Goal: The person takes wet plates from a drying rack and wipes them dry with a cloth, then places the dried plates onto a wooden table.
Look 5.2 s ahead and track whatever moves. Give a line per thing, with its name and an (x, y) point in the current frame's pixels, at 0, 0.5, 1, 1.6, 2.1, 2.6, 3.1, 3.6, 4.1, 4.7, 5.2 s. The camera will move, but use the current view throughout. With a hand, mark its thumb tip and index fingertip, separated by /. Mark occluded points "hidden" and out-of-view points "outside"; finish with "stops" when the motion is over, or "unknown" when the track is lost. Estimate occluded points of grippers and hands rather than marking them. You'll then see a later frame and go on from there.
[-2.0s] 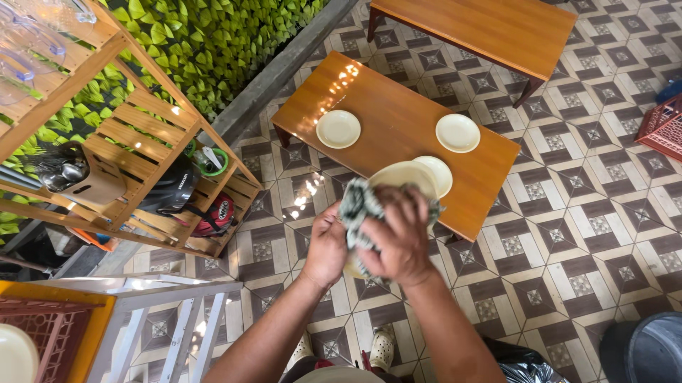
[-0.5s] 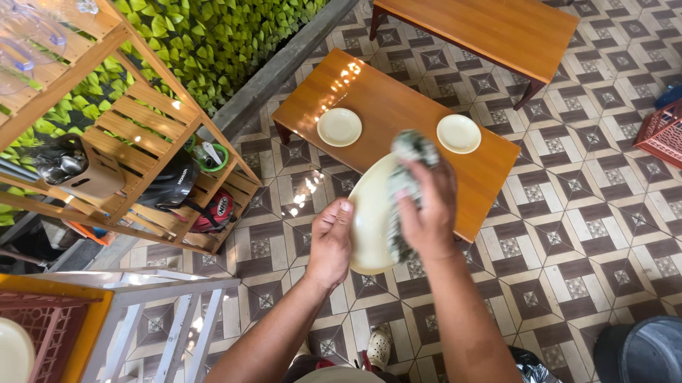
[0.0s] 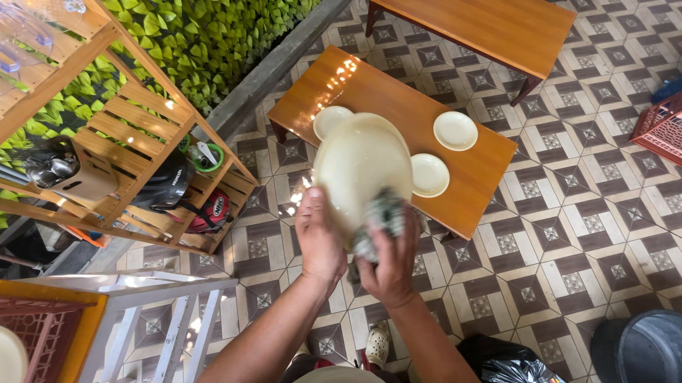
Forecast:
large cream plate: (362, 179) (383, 226) (352, 195) (383, 199) (395, 219) (395, 220) (382, 211) (373, 246) (366, 232) (379, 221) (380, 217)
green checkered cloth: (382, 223) (432, 230) (377, 261) (381, 244) (423, 198) (389, 214) (375, 236) (384, 212) (387, 229) (402, 228) (412, 229)
left hand: (317, 190)/(338, 187) (354, 213)/(358, 222) (320, 190)/(326, 178) (332, 194)/(348, 176) (363, 217)/(364, 184) (355, 214)/(361, 184) (349, 218)/(348, 178) (347, 250)/(373, 199) (351, 246)/(366, 209) (350, 220)/(359, 197) (349, 211)/(350, 193)
right hand: (363, 252)/(375, 224) (414, 218)/(415, 189) (367, 254)/(365, 233) (374, 250)/(361, 225) (418, 194)/(432, 162) (376, 210)/(384, 183) (365, 232)/(365, 217) (382, 220)/(387, 181) (391, 226)/(401, 204) (406, 221)/(417, 201) (428, 203)/(439, 196)

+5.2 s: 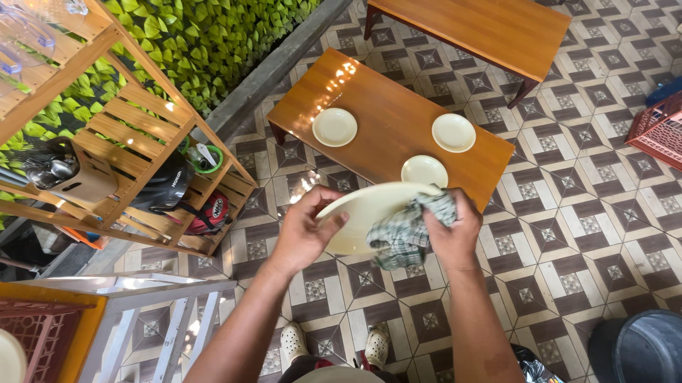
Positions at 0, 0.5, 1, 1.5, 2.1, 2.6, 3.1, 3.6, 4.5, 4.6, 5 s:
large cream plate: (378, 218) (383, 223) (365, 194) (347, 187) (374, 204) (370, 228) (366, 216) (367, 199) (453, 219) (463, 211) (457, 217)
green checkered cloth: (410, 229) (415, 230) (418, 207) (375, 219) (426, 212) (409, 233) (415, 232) (398, 247) (470, 217) (459, 232) (509, 203)
left hand: (348, 212)/(348, 194) (356, 211)/(361, 196) (318, 194)/(319, 176) (281, 178)/(307, 173) (332, 210)/(336, 189) (353, 216)/(365, 192) (322, 199)/(323, 197) (320, 186)/(319, 169) (411, 202)/(424, 216) (398, 196)/(420, 208) (418, 196)/(430, 209)
right hand: (425, 203)/(437, 196) (432, 211)/(438, 199) (427, 194)/(458, 176) (370, 234)/(369, 220) (419, 186)/(435, 175) (401, 220)/(399, 204) (419, 202)/(433, 197) (417, 219)/(428, 212) (451, 235)/(467, 209) (431, 251)/(432, 221) (486, 207)/(502, 184)

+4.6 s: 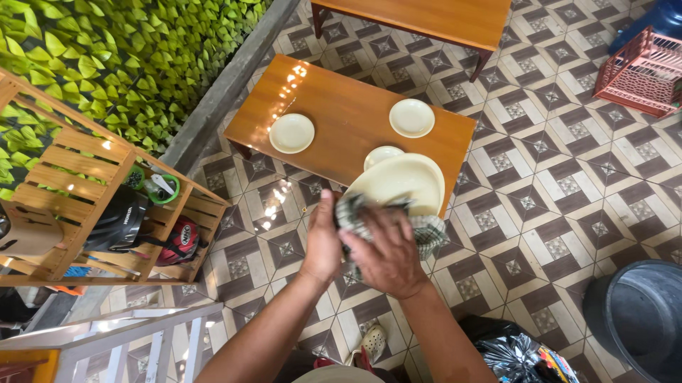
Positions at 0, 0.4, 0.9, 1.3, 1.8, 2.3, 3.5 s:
large cream plate: (394, 198) (390, 205) (385, 152) (345, 123) (372, 120) (388, 145) (443, 159)
green checkered cloth: (384, 221) (427, 183) (371, 180) (391, 122) (352, 148) (438, 162) (471, 164)
left hand: (325, 195)/(354, 202) (347, 191)/(363, 201) (302, 142)/(339, 147) (292, 115)/(312, 122) (296, 114)/(319, 122) (353, 116)/(350, 119) (420, 159)/(446, 141)
right hand: (359, 246)/(356, 215) (405, 192)/(418, 165) (342, 193)/(337, 181) (387, 108)/(399, 93) (323, 152)/(312, 136) (429, 148)/(437, 131) (468, 164)/(481, 142)

